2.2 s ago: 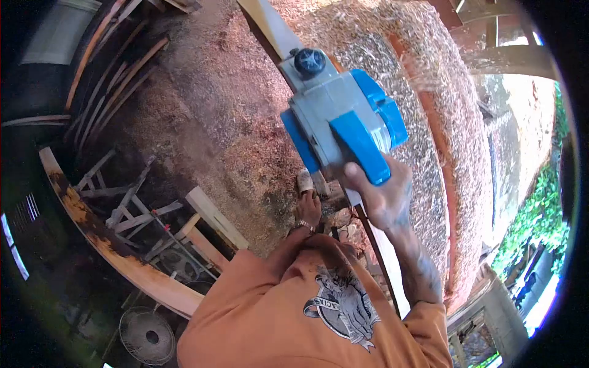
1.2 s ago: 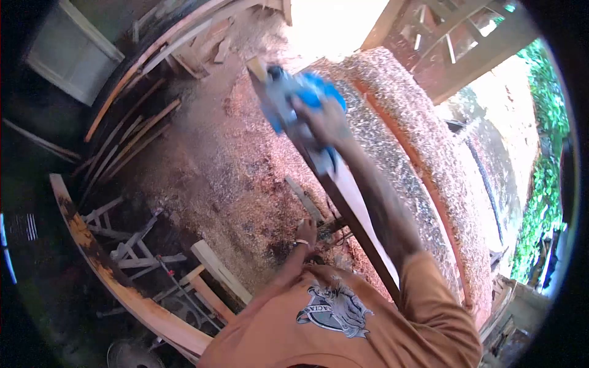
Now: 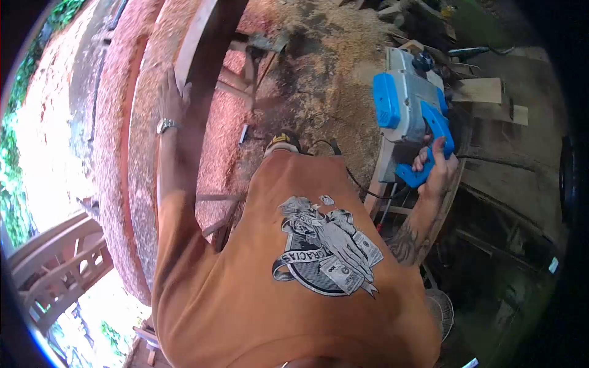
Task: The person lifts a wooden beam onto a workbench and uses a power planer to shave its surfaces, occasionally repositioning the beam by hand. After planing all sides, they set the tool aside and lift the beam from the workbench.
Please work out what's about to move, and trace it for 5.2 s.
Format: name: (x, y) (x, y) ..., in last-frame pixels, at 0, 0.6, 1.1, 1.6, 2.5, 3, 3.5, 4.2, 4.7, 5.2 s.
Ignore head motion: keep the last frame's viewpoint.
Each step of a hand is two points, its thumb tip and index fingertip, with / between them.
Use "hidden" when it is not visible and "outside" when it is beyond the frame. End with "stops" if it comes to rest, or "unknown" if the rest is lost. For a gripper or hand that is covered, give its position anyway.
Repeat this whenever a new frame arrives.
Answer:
blue and grey power planer: (414, 110) outside outside outside outside outside outside hidden outside outside
black power cord: (342, 167) (362, 19) outside outside outside outside outside hidden outside outside
left hand: (187, 82)/(172, 66) outside outside outside outside outside unknown
right hand: (443, 133)/(428, 138) outside outside outside unknown

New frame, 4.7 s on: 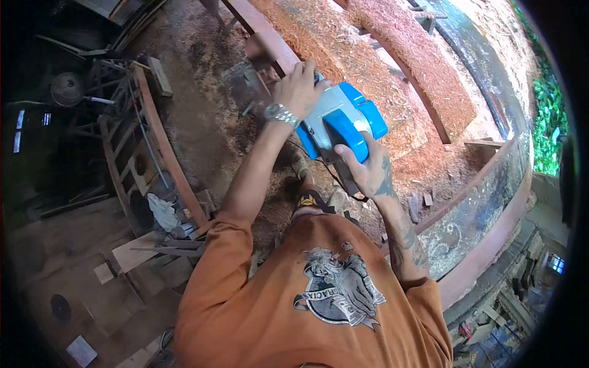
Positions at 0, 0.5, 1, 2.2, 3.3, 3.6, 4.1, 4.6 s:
blue and grey power planer: (337, 121) (333, 117) (304, 85) (254, 35) (236, 19) (230, 12) (222, 3) outside
black power cord: (308, 154) (312, 155) (287, 124) (258, 108) (256, 46) (312, 115) (272, 79) (271, 89)
left hand: (326, 75)/(311, 68) (320, 83)/(315, 74) (258, 97)/(260, 93) (348, 136)/(348, 131) (296, 107)/(290, 94) (310, 128)/(308, 126) (212, 92)/(219, 97) (222, 62)/(232, 72)
right hand: (338, 145)/(349, 140) (331, 143)/(342, 139) (301, 104)/(316, 105) (254, 29)/(267, 34) outside/(235, 6) outside/(237, 4) outside outside

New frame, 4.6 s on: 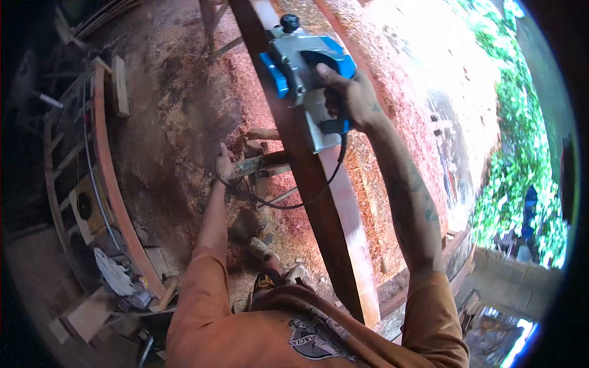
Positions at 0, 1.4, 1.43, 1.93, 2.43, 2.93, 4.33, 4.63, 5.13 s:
blue and grey power planer: (306, 74) (260, 4) (259, 2) outside outside outside outside outside outside
black power cord: (285, 207) (277, 135) (276, 133) (261, 98) (198, 66) (217, 81) (191, 47) (188, 38) (211, 33)
left hand: (222, 142)/(231, 158) (225, 148)/(234, 160) (225, 148)/(234, 160) (206, 132)/(211, 145) (115, 55)/(122, 59) (156, 102)/(153, 104) (160, 34)/(161, 42) stops
right hand: (319, 67)/(330, 82) outside outside outside outside outside outside outside outside

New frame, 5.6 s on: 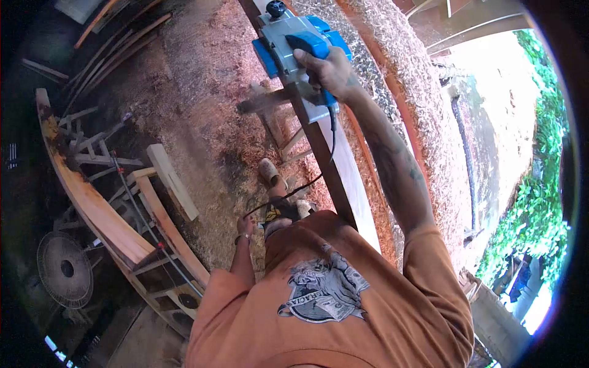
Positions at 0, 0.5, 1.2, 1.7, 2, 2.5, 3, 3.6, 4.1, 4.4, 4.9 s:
blue and grey power planer: (298, 50) (261, 3) outside outside outside outside outside (353, 318) (305, 366) (287, 362) outside
black power cord: (299, 189) (289, 149) (258, 133) (256, 119) (246, 97) (232, 53) (249, 140) (268, 235) (281, 282) (286, 287) (298, 328)
left hand: (246, 210)/(251, 216) (236, 183)/(240, 190) (207, 164)/(213, 170) (212, 153)/(220, 161) (204, 133)/(211, 141) (209, 112)/(214, 125) (185, 129)/(186, 133) (264, 168)/(263, 164) (336, 248)/(335, 244) (333, 267)/(334, 262) (330, 304)/(330, 296)
right hand: (296, 54)/(306, 67) (260, 0)/(269, 11) outside outside outside outside outside (349, 341)/(339, 337) outside outside/(278, 367) outside

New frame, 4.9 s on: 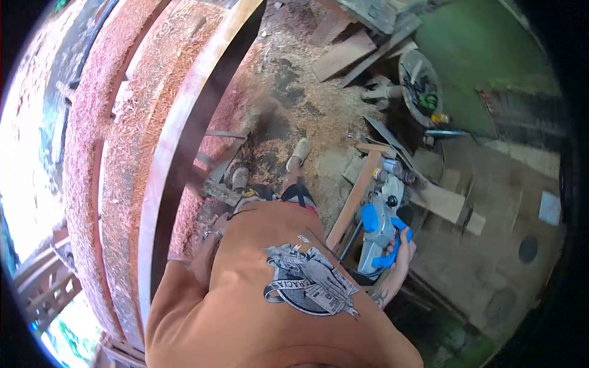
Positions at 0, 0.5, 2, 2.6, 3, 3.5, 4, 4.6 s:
blue and grey power planer: (383, 230) (387, 69) (309, 29) (306, 24) outside outside outside (205, 56)
black power cord: (308, 210) (345, 133) (312, 53) (323, 43) (369, 1) (337, 17) (320, 22) (301, 50)
left hand: (237, 219)/(232, 216) (287, 162)/(283, 168) (239, 33)/(228, 32) (256, 16)/(234, 22) (281, 22)/(266, 20) (322, 73)/(324, 81) (340, 99)/(344, 94) (327, 117)/(328, 111)
right hand: (407, 225)/(398, 234) (395, 64)/(397, 71) (308, 28)/(308, 30) (313, 26)/(311, 26) outside outside outside (230, 26)/(219, 32)

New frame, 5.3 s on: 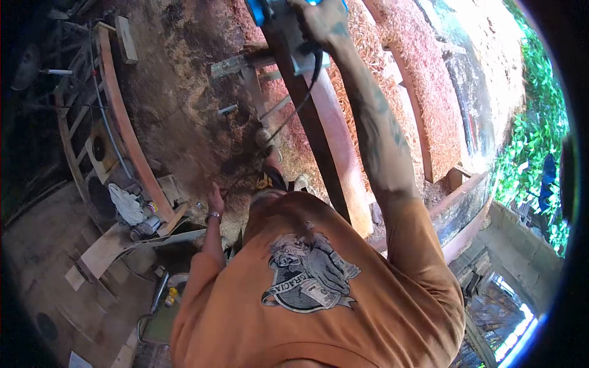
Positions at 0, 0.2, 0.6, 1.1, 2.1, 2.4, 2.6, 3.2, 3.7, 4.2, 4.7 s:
blue and grey power planer: (296, 18) (306, 43) (369, 232) (369, 234) (299, 49) (279, 15) outside outside (282, 10) outside outside
black power cord: (285, 124) (272, 154) (308, 234) (314, 243) (284, 125) (276, 86) (272, 71) (299, 44) (280, 93) (290, 74) (303, 31)
left hand: (214, 182)/(226, 189) (213, 181)/(219, 188) (249, 199)/(244, 208) (253, 211)/(247, 218) (213, 107)/(215, 111) (207, 73)/(206, 73) (207, 63)/(207, 61) (211, 60)/(213, 63) stops
right hand: outside (305, 13)/(317, 6) (372, 274)/(376, 259) (370, 275)/(374, 260) (311, 58)/(318, 72) (290, 11)/(297, 27) outside/(290, 1) outside (301, 20)/(303, 26) outside outside

